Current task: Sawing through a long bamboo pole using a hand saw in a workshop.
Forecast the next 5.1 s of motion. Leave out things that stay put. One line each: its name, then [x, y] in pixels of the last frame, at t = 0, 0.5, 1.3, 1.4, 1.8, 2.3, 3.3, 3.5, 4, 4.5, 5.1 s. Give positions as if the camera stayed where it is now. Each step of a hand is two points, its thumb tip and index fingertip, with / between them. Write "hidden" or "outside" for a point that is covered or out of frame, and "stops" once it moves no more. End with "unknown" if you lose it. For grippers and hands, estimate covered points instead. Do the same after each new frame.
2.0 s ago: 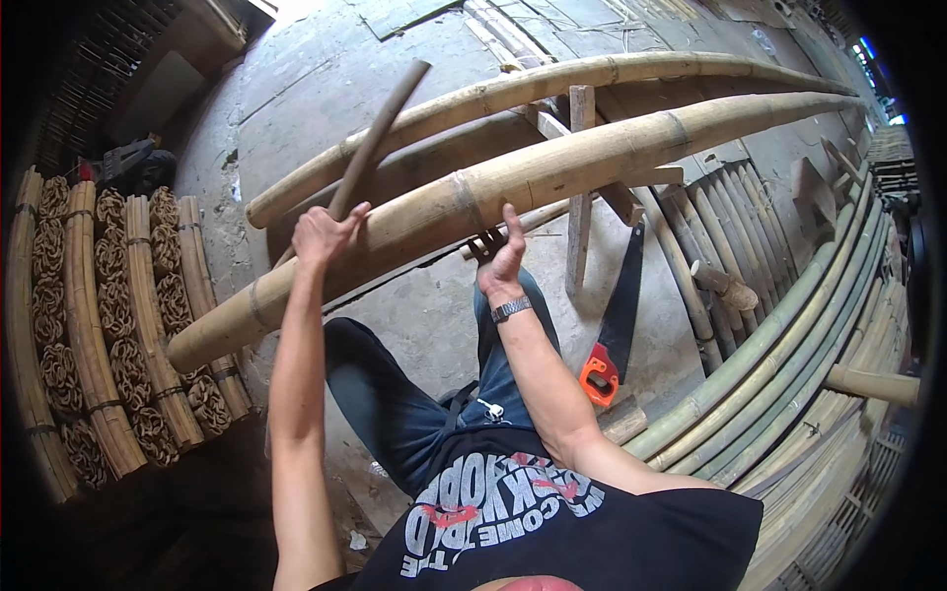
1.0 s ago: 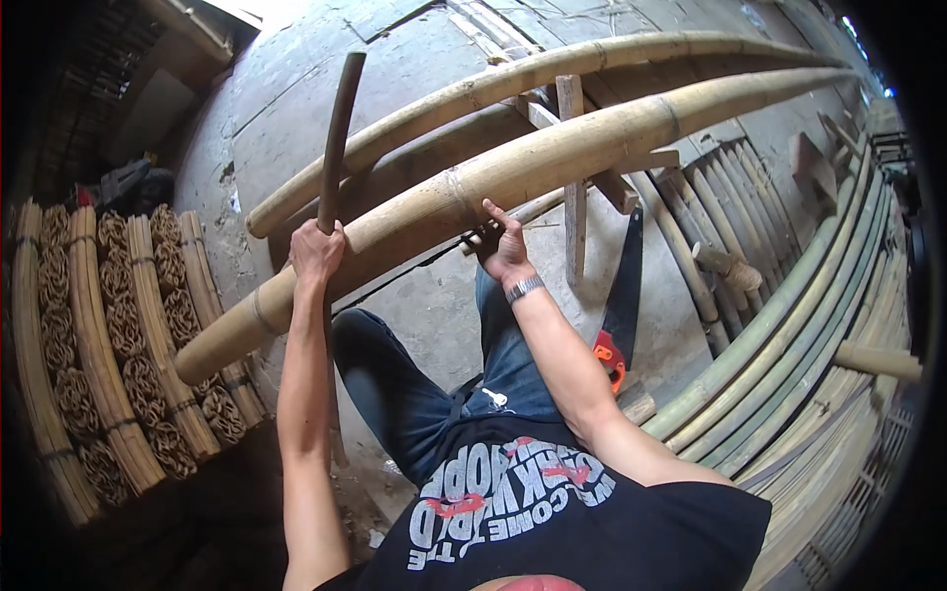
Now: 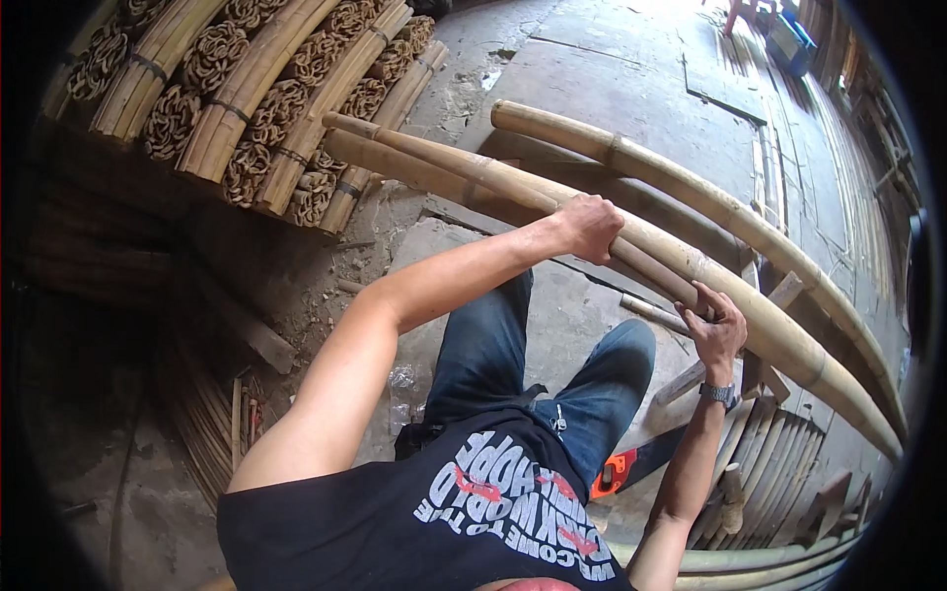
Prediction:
hand saw with orange handle: [645, 455] [645, 455] [645, 455] [645, 455] [645, 455] [671, 450] [718, 495] [722, 416] [705, 362] stops
thin brown measuring stick: [540, 204] [526, 194] [567, 208] [568, 208] [566, 201] [557, 202] [553, 199] [567, 209] [576, 216] stops
long thick bamboo pole: [718, 284] [720, 289] [751, 315] [750, 316] [751, 311] [736, 305] [746, 309] [750, 321] [744, 319] stops
left hand: [601, 246]/[600, 232] [606, 252]/[584, 217] [601, 234]/[609, 208] [596, 230]/[607, 204] [599, 230]/[611, 205] [607, 232]/[620, 209] [690, 282]/[721, 272] [691, 287]/[721, 276] [690, 290]/[718, 275] stops
right hand: [682, 305]/[697, 282] [668, 282]/[681, 258] [674, 272]/[690, 255] [671, 272]/[688, 256] [671, 268]/[688, 254] [650, 429]/[676, 433] [644, 517]/[645, 515] [680, 467]/[687, 456] [674, 408]/[672, 405] [674, 411]/[671, 409] [669, 417]/[669, 414]

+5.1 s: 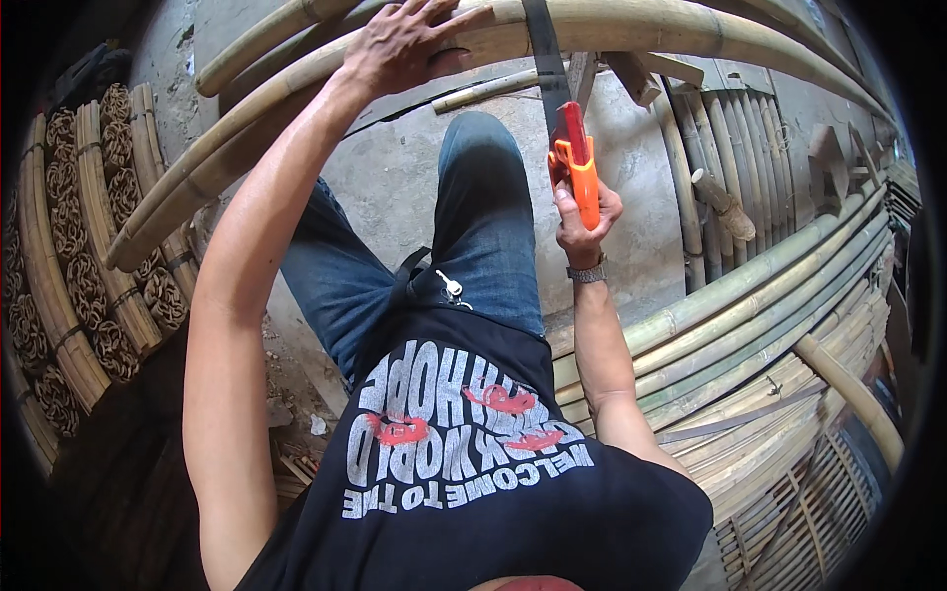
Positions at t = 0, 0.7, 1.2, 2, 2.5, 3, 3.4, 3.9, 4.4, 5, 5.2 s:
hand saw with orange handle: [562, 106] [557, 98] [556, 64] [568, 117] [586, 165] [576, 188] [574, 96] [566, 90] [569, 121] [570, 117] [589, 212]
thin brown measuring stick: [266, 112] [232, 136] [260, 131] [260, 117] [259, 116] [250, 122] [254, 119] [244, 124] [254, 119] stops
long thick bamboo pole: [555, 25] [519, 14] [531, 8] [542, 22] [539, 20] [537, 21] [552, 22] [549, 17] [555, 31] stops
left hand: [468, 55]/[485, 8] [449, 63]/[483, 9] [489, 34]/[472, 5] [455, 71]/outside [455, 62]/outside [451, 63]/outside [455, 63]/outside [458, 65]/outside [459, 66]/[465, 5] [458, 62]/outside [453, 52]/outside
right hand: [563, 189]/[563, 185] [577, 195]/[597, 182] [597, 188]/[598, 176] [581, 215]/[577, 214] [605, 273]/[605, 247] [587, 290]/[584, 269] [566, 193]/[565, 190] [574, 181]/[573, 196] [567, 194]/[563, 200] [573, 196]/[572, 202] [592, 310]/[591, 286]

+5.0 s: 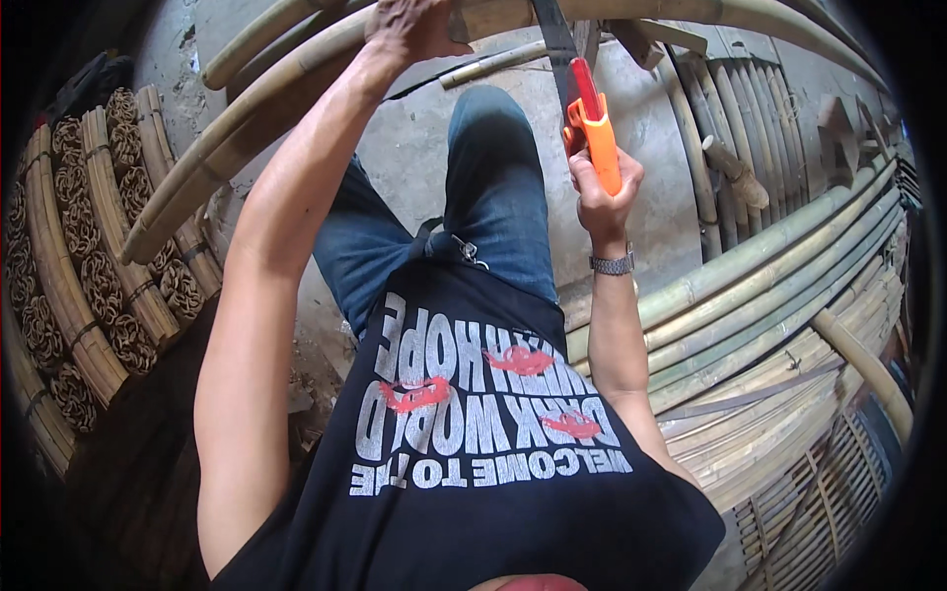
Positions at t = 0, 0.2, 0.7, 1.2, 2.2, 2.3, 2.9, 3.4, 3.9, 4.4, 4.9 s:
hand saw with orange handle: [571, 74] [600, 171] [578, 88] [568, 4] [553, 5] [550, 1] outside [587, 48] [618, 190] [614, 127] [687, 85]
right hand: [581, 155]/[580, 163] [606, 269]/[605, 247] [588, 191]/[586, 195] [579, 60]/[585, 62] [578, 70]/[567, 85] [581, 67]/[571, 81] outside [612, 126]/[613, 149] [620, 314]/[619, 305] [634, 214]/[628, 216] [781, 165]/[745, 131]

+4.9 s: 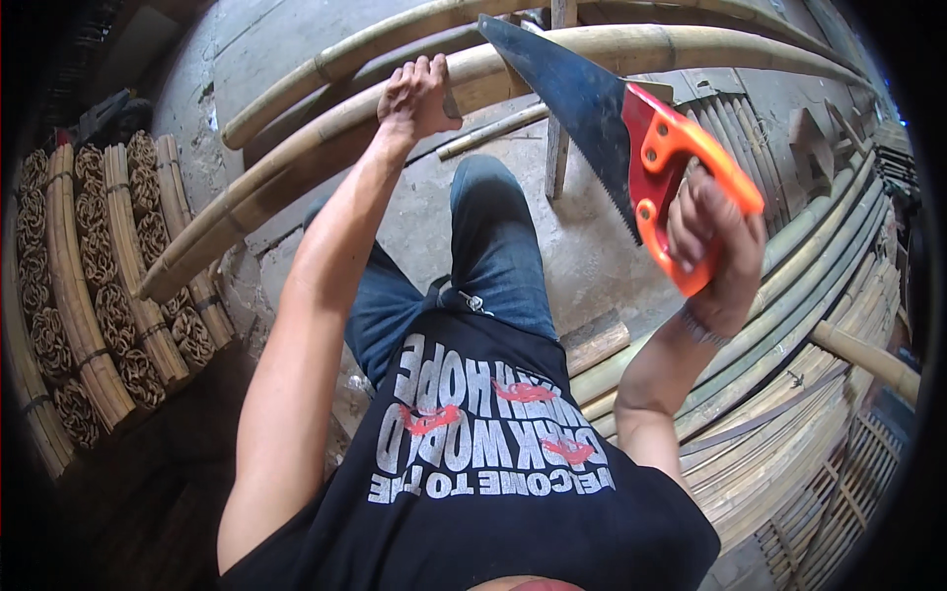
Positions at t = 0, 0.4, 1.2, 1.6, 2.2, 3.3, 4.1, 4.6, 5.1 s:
hand saw with orange handle: [614, 133] [615, 12] [554, 161] [531, 118] [488, 9] [528, 86] [529, 208] [693, 30] [566, 78]
right hand: [700, 175]/[672, 157] [651, 101]/[648, 113] [577, 257]/[574, 247] [544, 200]/[550, 205] [492, 6]/[504, 20] [548, 148]/[541, 151] [528, 273]/[534, 272] [725, 105]/[707, 97] [577, 148]/[570, 151]

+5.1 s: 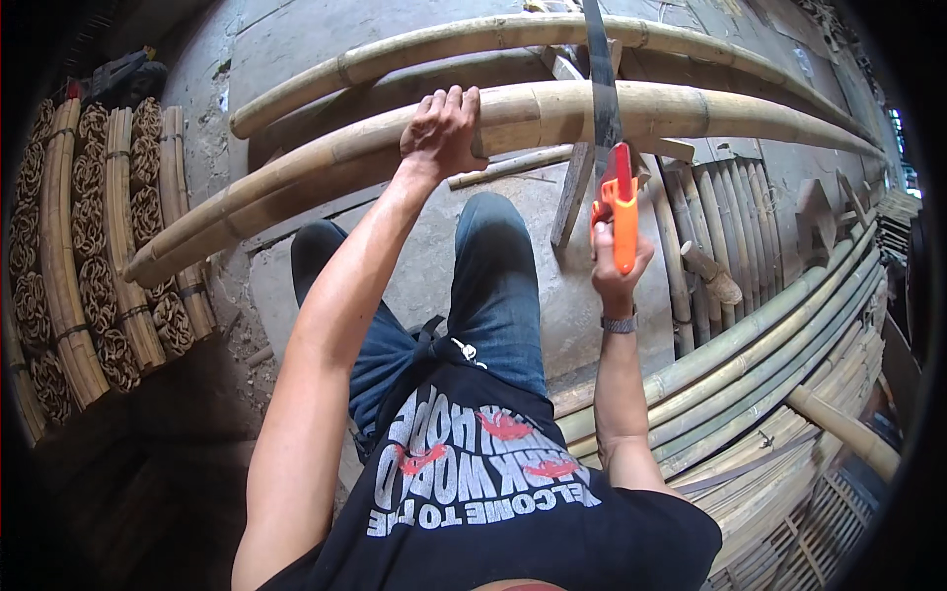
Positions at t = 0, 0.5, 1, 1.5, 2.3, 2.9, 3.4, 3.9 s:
hand saw with orange handle: [611, 140] [704, 167] [693, 207] [669, 197] [589, 131] [720, 296] [708, 283] [643, 348]
thin brown measuring stick: [293, 180] [287, 180] [288, 179] [292, 177] [252, 225] hidden hidden [471, 95]
long thick bamboo pole: [542, 114] [558, 107] [564, 106] [559, 111] [566, 177] stops
left hand: [482, 144]/[473, 94] [487, 147]/[480, 88] [489, 147]/[482, 87] [488, 149]/[481, 87] [512, 171]/[468, 84] [240, 548]/[224, 521] [102, 417]/[108, 407] [115, 111]/[121, 122]
right hand: [606, 216]/[598, 217] [713, 286]/[701, 304] [708, 338]/[693, 352] [686, 324]/[674, 339] [620, 256]/[616, 272] [677, 393]/[673, 398] [674, 352]/[666, 363] [567, 382]/[577, 401]

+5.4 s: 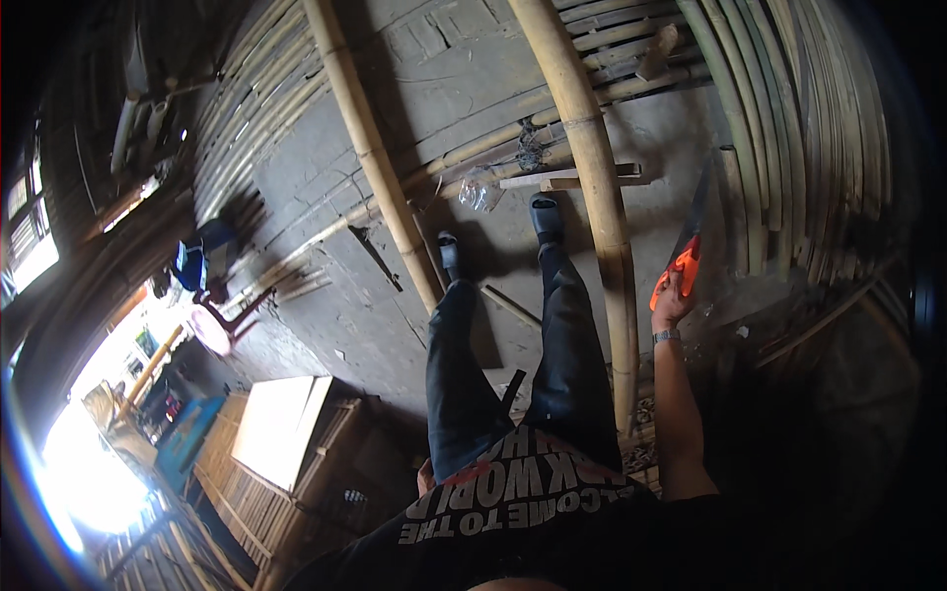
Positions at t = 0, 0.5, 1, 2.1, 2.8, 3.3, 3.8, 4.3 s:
hand saw with orange handle: [687, 248] [611, 316] [537, 358] [528, 393] [623, 327] [588, 264] [579, 265] [569, 267]
long thick bamboo pole: [592, 148] [592, 148] [592, 148] [592, 148] [592, 148] [586, 200] [610, 223] [627, 229]
left hand: [451, 458]/[440, 450] [320, 374]/[321, 369] [309, 265]/[311, 256] [443, 172]/[445, 159] [521, 233]/[533, 219] [578, 192]/[620, 180] [588, 201]/[627, 192] [594, 204]/[635, 192]
right hand: [673, 264]/[671, 270] [577, 345]/[578, 344] [495, 377]/[496, 376] [502, 387]/[488, 384] [593, 339]/[589, 340] [557, 267]/[552, 269] [536, 276]/[536, 275] [525, 267]/[527, 269]

